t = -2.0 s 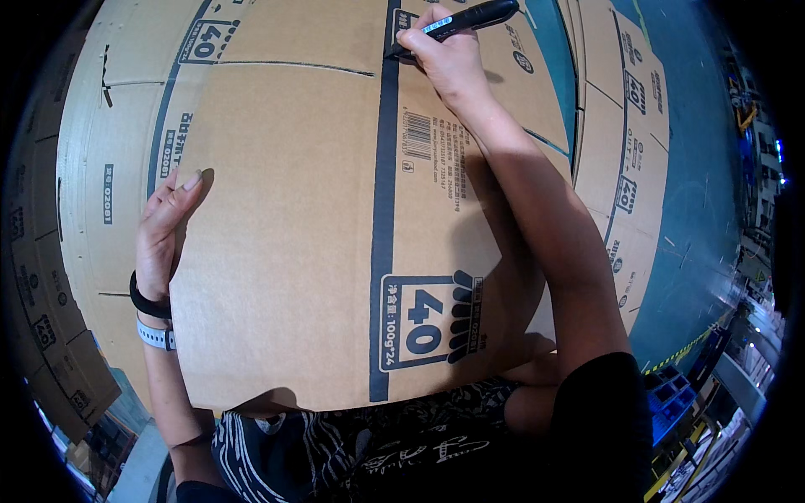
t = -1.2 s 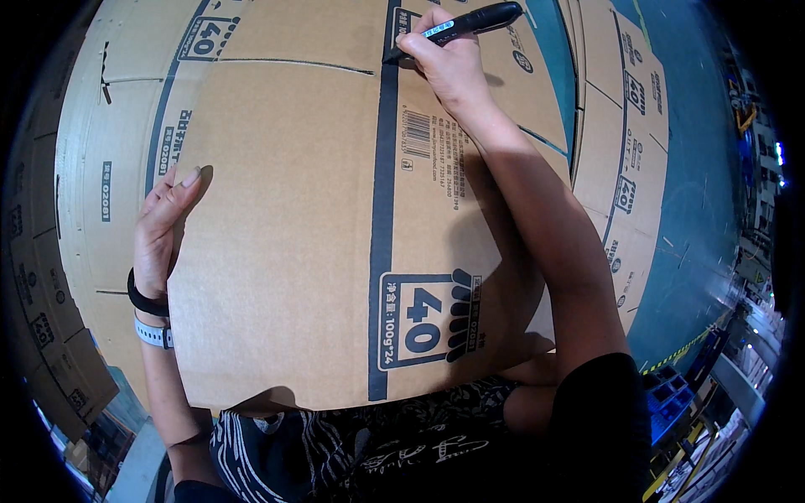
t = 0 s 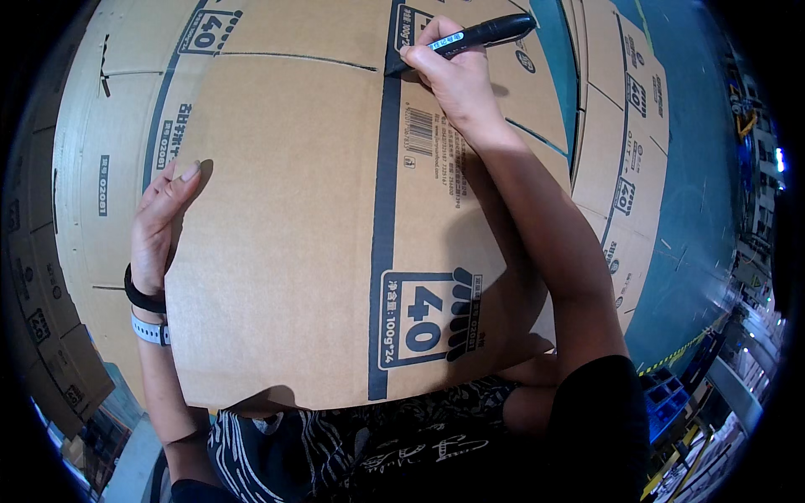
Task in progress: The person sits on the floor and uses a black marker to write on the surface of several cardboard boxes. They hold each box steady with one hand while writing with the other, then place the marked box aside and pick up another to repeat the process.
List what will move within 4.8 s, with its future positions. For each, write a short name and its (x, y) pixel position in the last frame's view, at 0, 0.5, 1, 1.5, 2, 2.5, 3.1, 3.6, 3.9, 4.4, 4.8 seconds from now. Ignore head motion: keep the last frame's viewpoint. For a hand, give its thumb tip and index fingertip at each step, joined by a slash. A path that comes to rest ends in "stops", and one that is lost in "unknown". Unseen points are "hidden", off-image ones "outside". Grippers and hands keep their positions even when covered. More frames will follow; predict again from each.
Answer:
black marker: (465, 39) (466, 42) (466, 46) (467, 50) (468, 54) (468, 56) (467, 58) (514, 39) (602, 101) (600, 180) (668, 229)
flattened printed cardboard box: (365, 184) (364, 184) (365, 182) (365, 182) (365, 183) (366, 182) (367, 184) (364, 188) (399, 109) (439, 91) (488, 103)
left hand: (185, 173)/(199, 150) (183, 174)/(199, 148) (181, 174)/(196, 147) (183, 173)/(197, 147) (183, 171)/(198, 146) (182, 170)/(197, 146) (181, 177)/(200, 150) (183, 164)/(207, 146) (206, 170)/(222, 149) (226, 183)/(244, 171) (328, 188)/(312, 208)
right hand: (407, 53)/(423, 60) (409, 57)/(423, 63) (409, 63)/(422, 69) (410, 68)/(423, 73) (410, 72)/(425, 76) (408, 74)/(422, 78) (407, 71)/(420, 75) (457, 42)/(468, 52) (608, 105)/(610, 95) (590, 178)/(607, 171) (670, 222)/(673, 218)

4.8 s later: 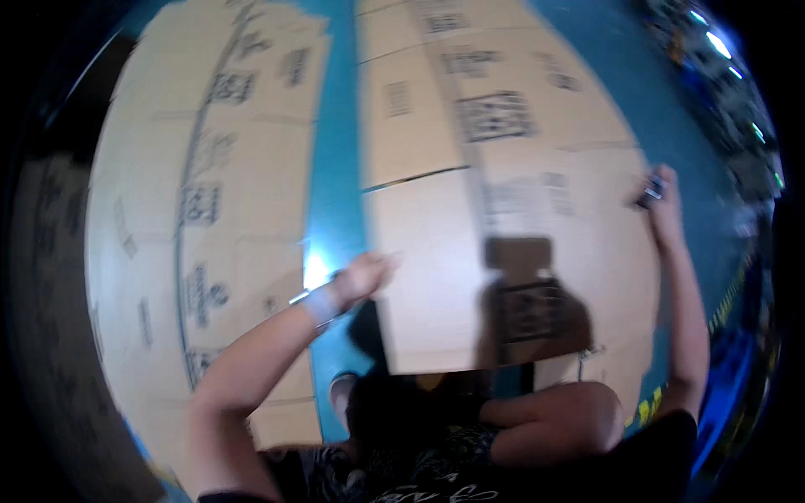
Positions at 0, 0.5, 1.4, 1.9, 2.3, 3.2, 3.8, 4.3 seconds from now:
black marker: (650, 192) (648, 236) (307, 216) (318, 223) (277, 201) (258, 201) (291, 114) (286, 97)
flattened printed cardboard box: (493, 163) (547, 176) (505, 198) stops
flattened printed cardboard box: (208, 207) (208, 207) (208, 207) (196, 243) (173, 248) (180, 232) (202, 177) (199, 174)
left hand: (399, 260)/(389, 279) (477, 320)/(464, 316) (130, 287)/(116, 296) (127, 286)/(120, 298) (119, 304)/(115, 310) (123, 300)/(125, 281) (114, 198)/(118, 182) (127, 156)/(122, 137)
right hand: (649, 187)/(650, 182) (648, 231)/(652, 221) (297, 212)/(303, 197) (302, 215)/(306, 205) (264, 190)/(265, 187) (238, 201)/(250, 200) (274, 105)/(278, 110) (269, 85)/(273, 96)

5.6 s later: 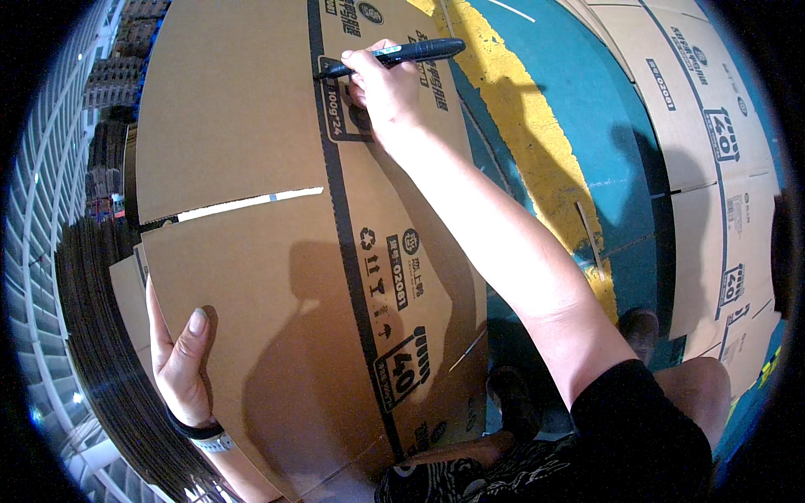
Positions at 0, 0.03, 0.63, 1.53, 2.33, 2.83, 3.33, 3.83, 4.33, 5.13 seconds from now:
black marker: (391, 55) (391, 55) (390, 56) (390, 55) (390, 56) (391, 58) (392, 63) (395, 69) (397, 75) (400, 82)
right hand: (348, 58)/(366, 67) (349, 58)/(366, 66) (350, 60)/(366, 68) (348, 59)/(364, 66) (348, 64)/(366, 70) (347, 64)/(363, 71) (348, 70)/(363, 77) (349, 77)/(363, 83) (349, 89)/(368, 89) (353, 93)/(369, 95)

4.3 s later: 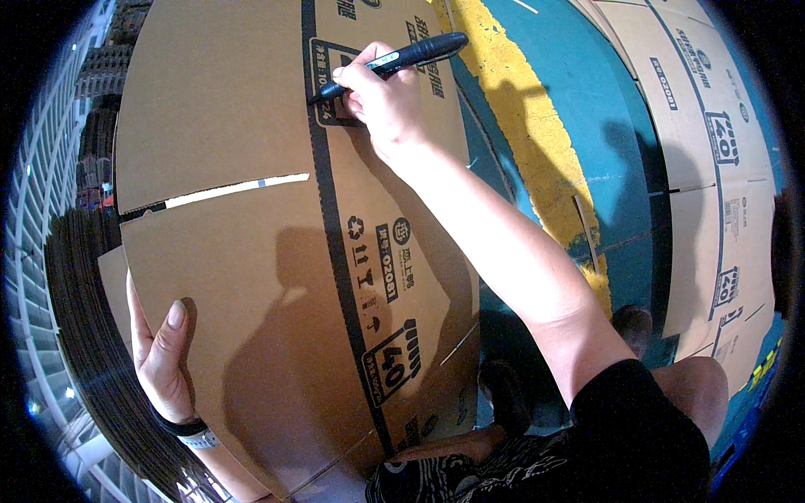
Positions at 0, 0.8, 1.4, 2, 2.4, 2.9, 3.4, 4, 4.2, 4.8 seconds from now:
black marker: (390, 63) (393, 69) (392, 74) (393, 82) (394, 89) (396, 95) (397, 105) (398, 117) (398, 119) (400, 129)
right hand: (340, 76)/(360, 77) (344, 81)/(361, 83) (341, 89)/(361, 90) (343, 98)/(361, 102) (342, 105)/(361, 108) (342, 113)/(361, 115) (342, 124)/(360, 126) (343, 139)/(362, 138) (343, 141)/(363, 141) (343, 153)/(363, 151)

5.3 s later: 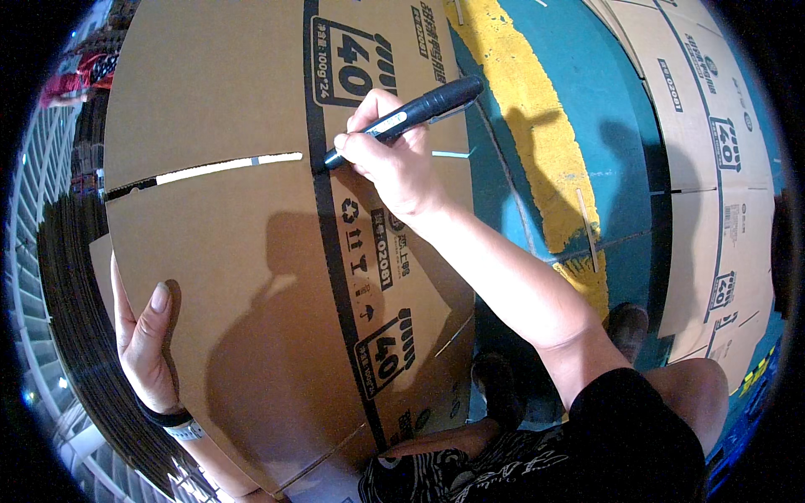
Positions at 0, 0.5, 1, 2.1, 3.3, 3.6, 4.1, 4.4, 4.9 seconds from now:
black marker: (401, 121) (403, 134) (405, 146) (411, 174) (411, 201) (413, 207) (415, 219) (414, 227) (415, 239)
left hand: (159, 289)/(127, 244) (156, 291)/(124, 249) (156, 291)/(123, 251) (155, 293)/(125, 252) (151, 287)/(126, 250) (149, 287)/(125, 248) (147, 288)/(121, 251) stops
right hand: (340, 143)/(362, 142) (342, 158)/(365, 155) (340, 171)/(363, 167) (340, 203)/(366, 199) (345, 234)/(368, 226) (348, 240)/(370, 232) (350, 255)/(373, 247) (347, 263)/(375, 252) (351, 276)/(373, 266)

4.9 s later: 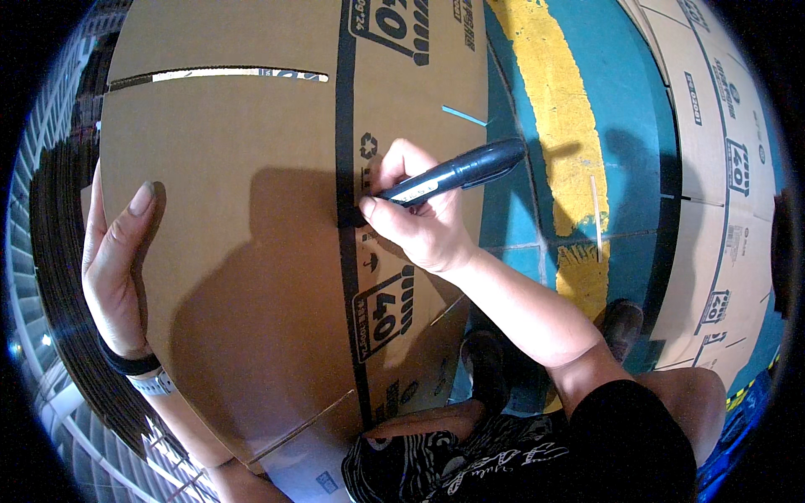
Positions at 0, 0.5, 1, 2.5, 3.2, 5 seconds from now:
black marker: (440, 179) (439, 190) (440, 205) (436, 246) (432, 260) (433, 270)
flattened printed cardboard box: (323, 177) (323, 178) (325, 178) (324, 186) (322, 190) (319, 197)
left hand: (131, 199)/(115, 158) (131, 196)/(118, 152) (132, 186)/(128, 142) (126, 179)/(124, 141) (126, 178)/(125, 138) (109, 185)/(131, 150)
right hand: (366, 210)/(391, 202) (367, 221)/(393, 213) (363, 232)/(394, 227) (359, 276)/(390, 266) (360, 291)/(386, 280) (361, 298)/(390, 289)

